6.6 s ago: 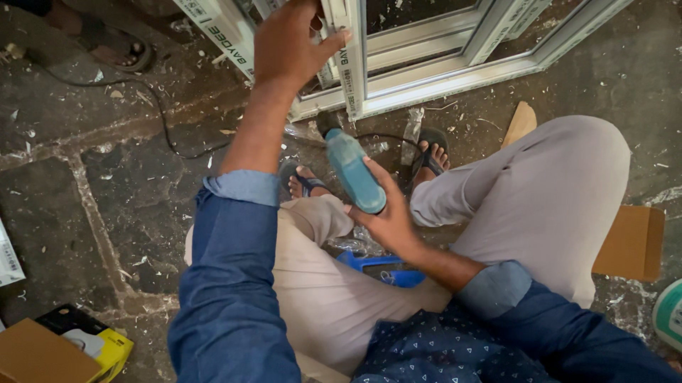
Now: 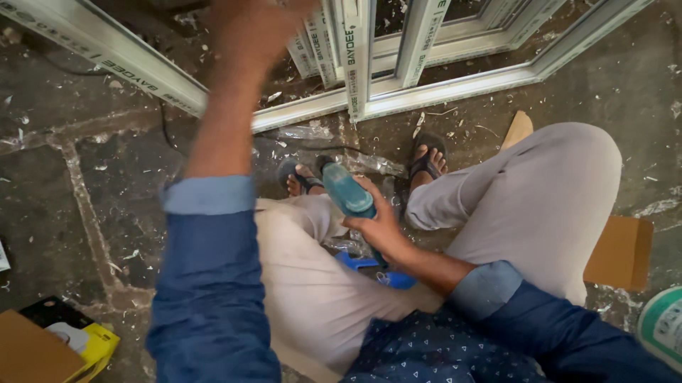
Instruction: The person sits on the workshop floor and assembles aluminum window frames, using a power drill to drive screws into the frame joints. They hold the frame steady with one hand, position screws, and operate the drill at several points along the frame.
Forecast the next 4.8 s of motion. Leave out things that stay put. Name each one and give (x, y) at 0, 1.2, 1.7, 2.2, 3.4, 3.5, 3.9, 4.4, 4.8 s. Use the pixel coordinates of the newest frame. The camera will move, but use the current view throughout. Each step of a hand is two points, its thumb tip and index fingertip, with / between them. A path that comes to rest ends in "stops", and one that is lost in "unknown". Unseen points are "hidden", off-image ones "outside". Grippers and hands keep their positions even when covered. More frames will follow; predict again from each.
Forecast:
teal power drill: (346, 191) (348, 190) (345, 193) (371, 185) (423, 157) (422, 160) (410, 161) (377, 152) (482, 54)
left hand: (338, 7)/outside outside unknown
right hand: (344, 223)/(352, 179) (347, 221)/(355, 176) (342, 224)/(350, 177) (368, 197)/(374, 160) (402, 155)/(387, 155) (399, 154)/(385, 153) (393, 151)/(384, 147) (370, 154)/(367, 129) (517, 90)/(459, 40)

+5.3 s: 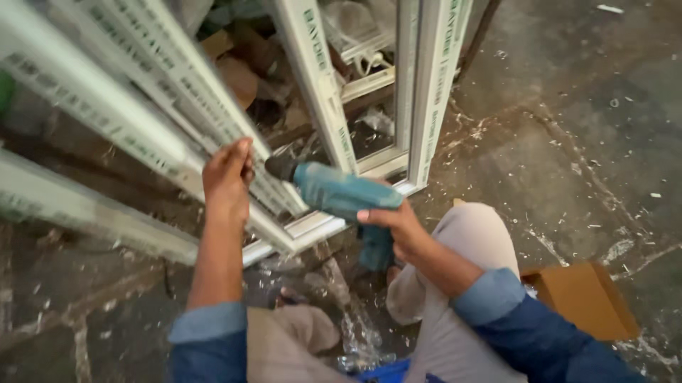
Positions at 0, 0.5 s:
teal power drill: (343, 197) (338, 212)
small metal screw: (195, 228) (252, 167)
left hand: (244, 144)/(250, 144) (237, 150)/(242, 159)
right hand: (364, 218)/(361, 183) (357, 242)/(355, 197)

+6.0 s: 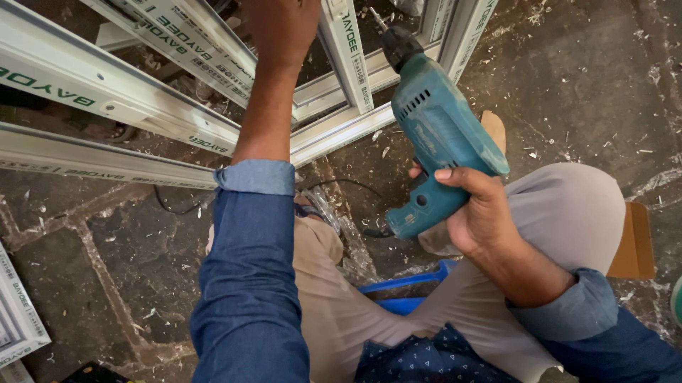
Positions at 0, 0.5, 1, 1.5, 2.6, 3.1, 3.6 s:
teal power drill: (442, 133) (445, 122) (470, 75) (436, 84) (460, 82) (458, 82) (453, 83)
right hand: (443, 176)/(435, 135) (447, 181)/(443, 133) (456, 151)/(503, 64) (426, 152)/(471, 77) (445, 143)/(493, 74) (445, 144)/(491, 77) (441, 145)/(487, 78)

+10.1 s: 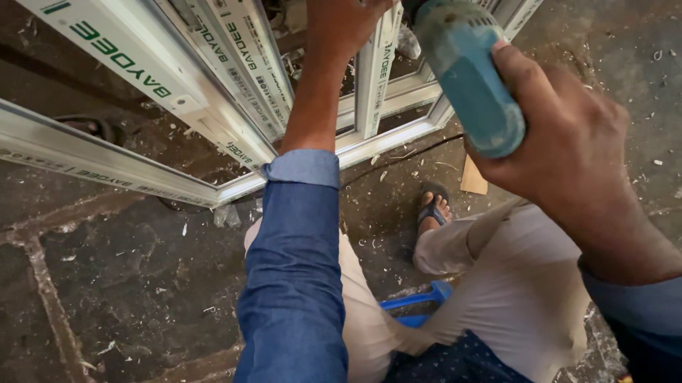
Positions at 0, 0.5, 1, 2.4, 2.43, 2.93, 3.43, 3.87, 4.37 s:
teal power drill: (467, 74) (461, 82) (478, 111) (434, 139) (433, 139) (435, 136) (443, 138) stops
right hand: (476, 124)/(497, 51) (480, 136)/(488, 61) (467, 146)/(499, 100) (431, 184)/(455, 136) (432, 184)/(455, 135) (435, 180)/(458, 134) (443, 177)/(466, 136) (455, 180)/(476, 138) (457, 183)/(481, 139)

